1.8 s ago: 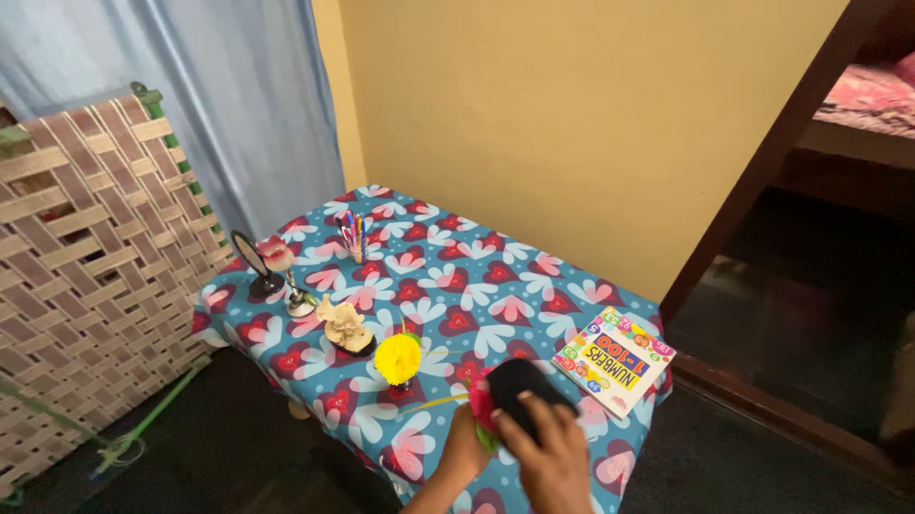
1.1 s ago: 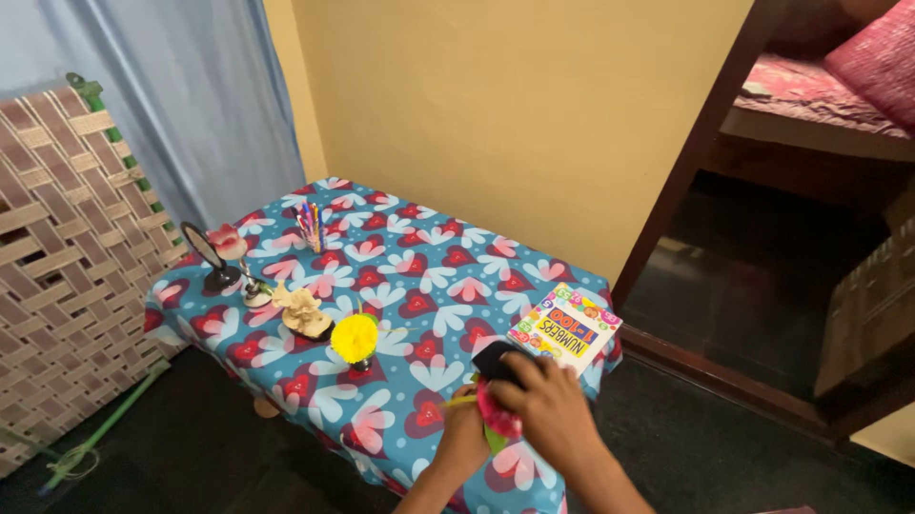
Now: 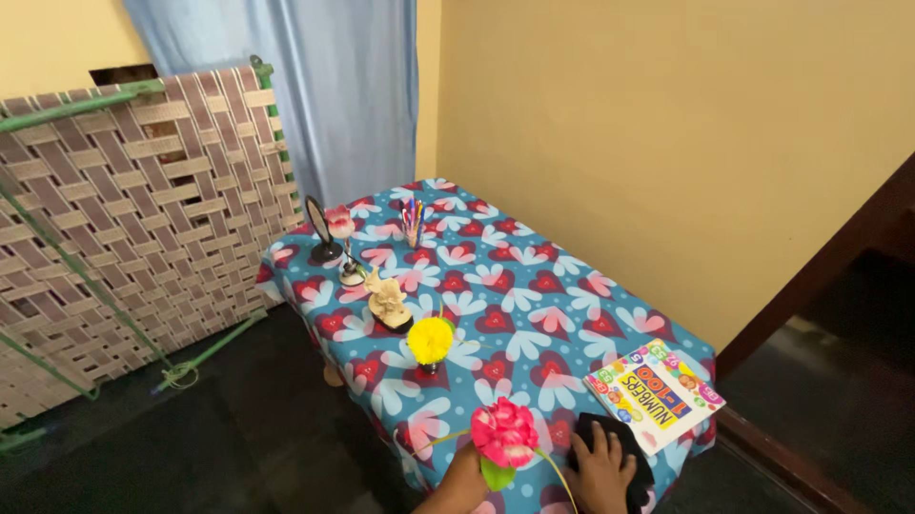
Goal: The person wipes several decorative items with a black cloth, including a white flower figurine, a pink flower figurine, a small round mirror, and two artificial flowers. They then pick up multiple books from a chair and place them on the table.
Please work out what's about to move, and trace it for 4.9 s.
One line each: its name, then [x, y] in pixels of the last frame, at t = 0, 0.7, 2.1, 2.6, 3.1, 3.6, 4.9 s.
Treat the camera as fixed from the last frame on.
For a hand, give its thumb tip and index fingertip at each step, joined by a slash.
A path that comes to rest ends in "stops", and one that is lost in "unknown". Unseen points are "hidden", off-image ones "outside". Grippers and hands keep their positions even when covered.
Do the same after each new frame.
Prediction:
black cloth: [612, 450] [586, 447] stops
pink artificial flower in small vase: [505, 434] [485, 399] [480, 393] stops
left hand: [507, 459]/[509, 437] [486, 434]/[489, 418] [470, 465]/[465, 452] outside outside outside outside
right hand: [559, 470]/[568, 427] [483, 436]/[490, 423] [483, 467]/[496, 446] outside outside outside outside

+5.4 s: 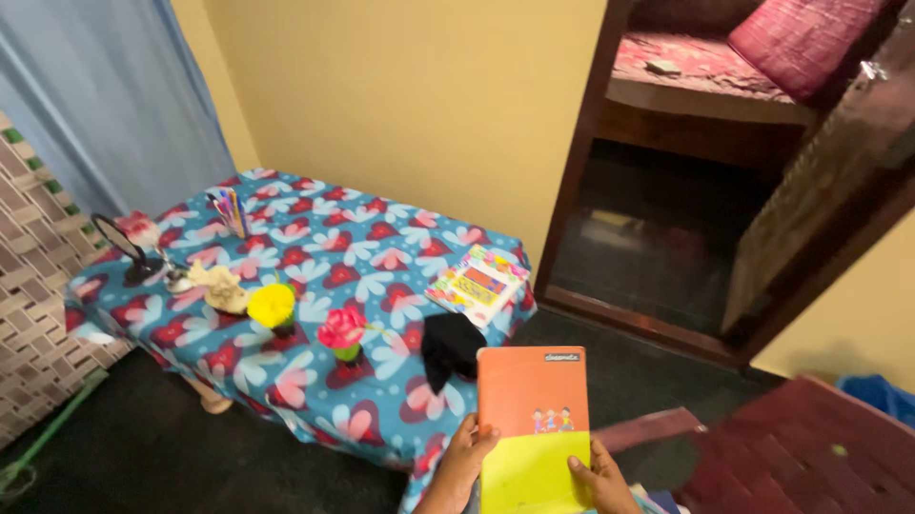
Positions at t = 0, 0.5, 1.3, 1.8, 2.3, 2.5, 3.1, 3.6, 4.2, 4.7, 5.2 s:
black cloth: [452, 348] [452, 348] [452, 348] [452, 348] [453, 351] [444, 373] [422, 393] [435, 392] stops
orange and yellow notebook: [533, 430] [468, 383] [432, 307] [416, 287] [403, 288] stops
teal and orange notebook with dog: [632, 478] [632, 478] [632, 478] [632, 478] [632, 478] [632, 478] [632, 478] [626, 506] outside [655, 496] [489, 317]
left hand: [498, 437]/[496, 423] [435, 401]/[437, 378] [410, 355]/[406, 340] [410, 337]/[392, 320] [453, 363]/[435, 344] [443, 384]/[428, 363] [448, 400]/[446, 375] outside/[584, 484] outside [615, 509]/[614, 489] [460, 347]/[452, 336]
right hand: [565, 451]/[562, 429] [505, 406]/[508, 399] [464, 319]/[472, 312] [446, 298]/[456, 289] [458, 352]/[464, 336] [450, 370]/[456, 355] [466, 404]/[476, 390] [614, 499]/[624, 490] outside outside [524, 365]/[539, 333]

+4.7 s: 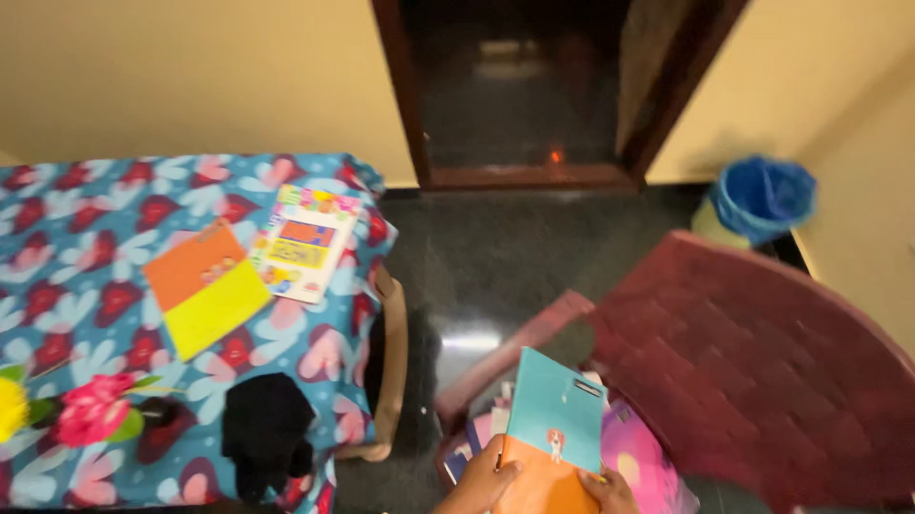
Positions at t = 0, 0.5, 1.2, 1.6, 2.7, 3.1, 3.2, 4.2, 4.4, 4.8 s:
teal and orange notebook with dog: [553, 440] [305, 305] [231, 274] [235, 306] stops
English Reader book: hidden hidden hidden hidden [541, 477] [552, 463] [538, 447] [237, 261] [237, 272] [249, 272]
left hand: [517, 461]/[515, 436] [297, 347]/[288, 332] [270, 325]/[242, 310] [320, 336]/[301, 308] [520, 488]/[515, 484] [526, 465]/[525, 459] [513, 452]/[516, 444] [233, 298]/[209, 287] [241, 305]/[209, 296] [245, 305]/[230, 293]
right hand: [571, 460]/[564, 451] [383, 343]/[395, 294] [306, 300]/[315, 275] [351, 322]/[355, 306] [575, 501]/[598, 499] [579, 482]/[585, 494] [571, 463]/[577, 471] [312, 271]/[305, 243] [312, 278]/[306, 251] [318, 290]/[323, 267]

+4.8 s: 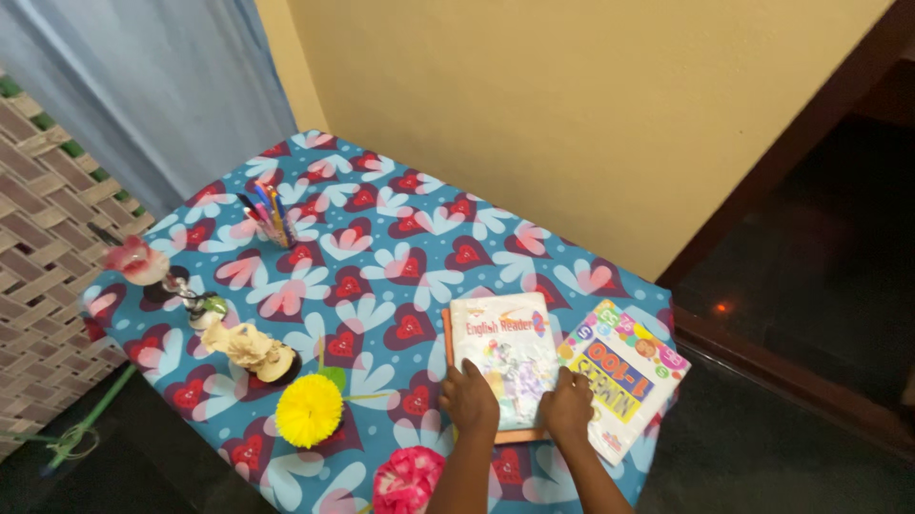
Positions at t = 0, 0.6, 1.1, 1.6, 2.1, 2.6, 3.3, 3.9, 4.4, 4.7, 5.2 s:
English Reader book: [505, 357] [492, 392] [492, 392] [492, 392] [492, 392] [492, 392] [492, 392] [492, 392] hidden hidden hidden
mauve notebook with cartoon figure: hidden outside outside outside outside [703, 488] [499, 349] [503, 371] [475, 350] stops
left hand: [475, 381]/[461, 359] outside outside outside outside [643, 463]/[628, 449] [467, 359]/[447, 352] [462, 388]/[449, 366] [678, 500]/[679, 464] outside outside
right hand: [549, 396]/[560, 371] outside outside outside outside outside [541, 362]/[565, 358] [550, 385]/[565, 373] outside/[716, 507] outside outside

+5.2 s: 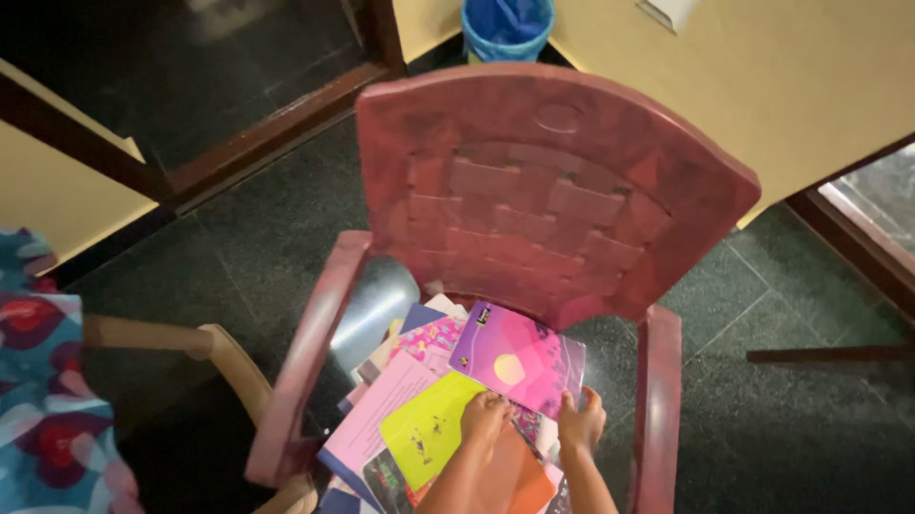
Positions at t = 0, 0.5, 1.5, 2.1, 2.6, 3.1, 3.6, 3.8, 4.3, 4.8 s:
pink sunset notebook: [519, 361] [513, 367] [68, 387] outside outside outside stops
orange and yellow notebook with doodles: [460, 450] [460, 450] [460, 450] [460, 450] [460, 450] [460, 450] [485, 443] [482, 438] [486, 436] [492, 438]
left hand: [507, 397]/[504, 398] [509, 383]/[490, 377] outside outside outside [178, 481]/[170, 455] [447, 482]/[440, 472] [458, 478]/[436, 447] [452, 474]/[436, 456] [451, 475]/[437, 462]
right hand: [565, 389]/[587, 384] [555, 404]/[557, 394] [210, 358]/[207, 361] outside outside [197, 423]/[211, 400] [510, 458]/[528, 436] [532, 441]/[555, 420] [538, 446]/[557, 439] [540, 477]/[542, 458]

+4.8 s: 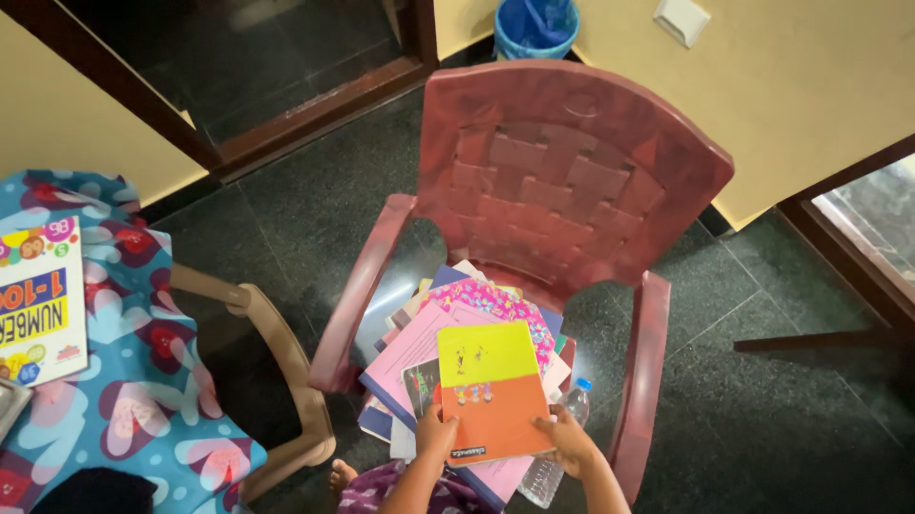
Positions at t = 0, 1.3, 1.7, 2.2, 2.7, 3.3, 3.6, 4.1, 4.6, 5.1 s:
orange and yellow notebook with doodles: [493, 390] [149, 306] [60, 341] [24, 312] outside [88, 322] [115, 345] [94, 347] [12, 408] [12, 408]
dark notebook with red circle: [422, 387] [422, 387] [422, 387] [422, 387] [422, 387] [422, 387] [422, 387] [422, 387] [422, 387] [489, 403]
left hand: [456, 413]/[445, 403] [35, 384]/[12, 346] outside outside outside outside outside outside [262, 354]/[248, 332] [452, 410]/[440, 389]
right hand: [531, 416]/[535, 404] [193, 352]/[203, 330] [61, 374]/[70, 335] outside outside outside outside/[20, 331] [21, 392]/outside [265, 386]/[250, 350] [491, 405]/[494, 383]

